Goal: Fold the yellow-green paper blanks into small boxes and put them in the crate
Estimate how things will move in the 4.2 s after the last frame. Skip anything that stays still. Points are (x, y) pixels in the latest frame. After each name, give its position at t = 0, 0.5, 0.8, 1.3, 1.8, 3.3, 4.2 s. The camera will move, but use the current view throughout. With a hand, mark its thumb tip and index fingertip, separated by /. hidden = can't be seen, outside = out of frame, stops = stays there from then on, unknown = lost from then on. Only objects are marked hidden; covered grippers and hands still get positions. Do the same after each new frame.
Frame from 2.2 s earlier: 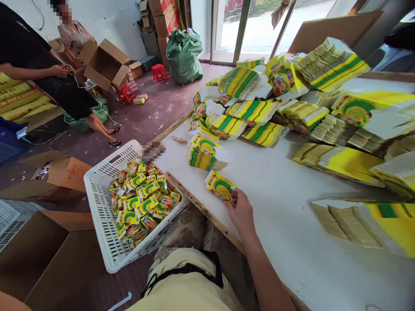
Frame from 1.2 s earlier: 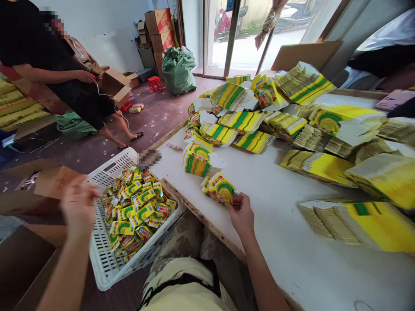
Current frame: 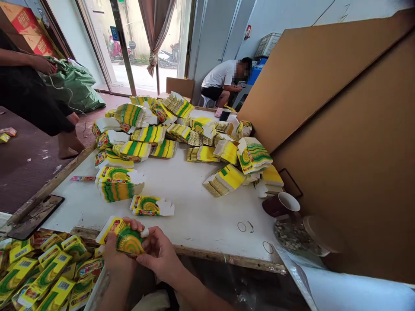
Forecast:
yellow-green paper box blank: (123, 237) (132, 232) (138, 228) (144, 228) (152, 235) (140, 232) (142, 235)
left hand: (115, 231)/(128, 225) (107, 238)/(129, 217) (133, 226)/(135, 227) (125, 233)/(123, 213) (155, 248)/(149, 222) (134, 233)/(136, 231) (135, 235)/(137, 233)
right hand: (133, 261)/(145, 241) (135, 249)/(147, 241) (147, 234)/(153, 239) (161, 226)/(156, 226) (153, 237)/(156, 214) (155, 238)/(149, 230) (156, 243)/(151, 237)

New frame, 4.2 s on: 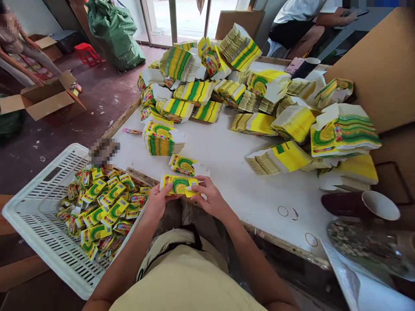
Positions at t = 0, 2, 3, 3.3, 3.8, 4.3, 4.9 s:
yellow-green paper box blank: (187, 165) (185, 165) (175, 187) (177, 189) (184, 203) (182, 191) (179, 187)
left hand: (175, 183)/(175, 183) (109, 197)/(91, 195) (169, 183)/(168, 183) (177, 207)/(168, 169) (188, 210)/(190, 188) (184, 200)/(172, 177) (175, 185)/(173, 181)
right hand: (191, 195)/(187, 190) (191, 174)/(191, 167) (185, 189)/(186, 193) (192, 191)/(185, 195) (184, 193)/(180, 183) (189, 193)/(182, 182) (191, 195)/(185, 188)

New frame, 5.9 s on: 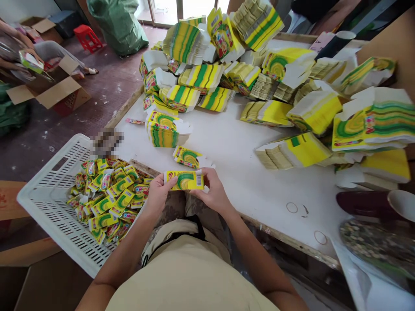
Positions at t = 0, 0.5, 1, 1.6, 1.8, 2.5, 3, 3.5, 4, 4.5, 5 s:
yellow-green paper box blank: (191, 158) (191, 158) (190, 158) (168, 180) (161, 183) (177, 177) (178, 183) (188, 200) (183, 186) (179, 182) (181, 182)
right hand: (191, 190)/(195, 175) (190, 184)/(197, 174) (196, 168)/(196, 159) (177, 194)/(187, 179) (169, 205)/(176, 187) (183, 182)/(185, 188) (195, 184)/(187, 188) (188, 188)/(182, 173) (190, 189)/(182, 173) (192, 189)/(185, 181) (188, 191)/(191, 176)

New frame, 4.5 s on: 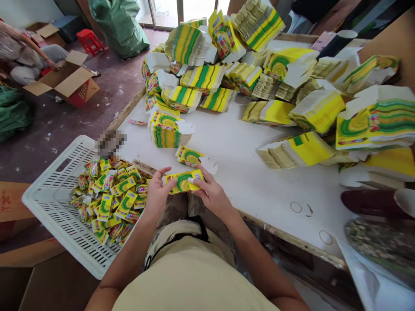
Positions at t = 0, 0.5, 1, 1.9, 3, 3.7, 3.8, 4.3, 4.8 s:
yellow-green paper box blank: (194, 159) (194, 159) (192, 158) (175, 176) (190, 196) (185, 178) (186, 179) stops
left hand: (178, 178)/(170, 168) (179, 179)/(174, 172) (117, 183)/(107, 178) (172, 176)/(177, 171) (193, 202)/(193, 185) (179, 181)/(170, 173) (179, 181)/(171, 171) (177, 179)/(173, 172) (177, 178)/(173, 173)
right hand: (195, 188)/(188, 181) (191, 191)/(194, 176) (197, 167)/(198, 158) (181, 190)/(184, 182) (194, 186)/(185, 174) (196, 183)/(191, 175) (197, 185)/(191, 180) (194, 191)/(190, 186) (194, 189)/(190, 184)

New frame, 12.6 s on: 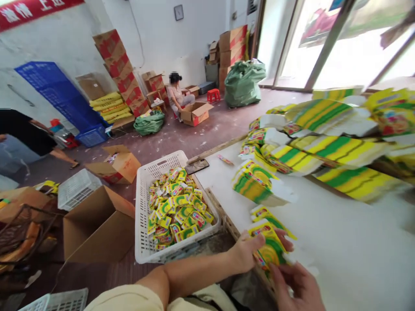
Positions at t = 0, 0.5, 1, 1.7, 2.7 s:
yellow-green paper box blank: (269, 247) (243, 231) (268, 235) (261, 234) (261, 246)
left hand: (261, 239)/(286, 236) (243, 210)/(247, 220) (263, 223)/(264, 224) (258, 239)/(257, 199) (257, 256)/(260, 220)

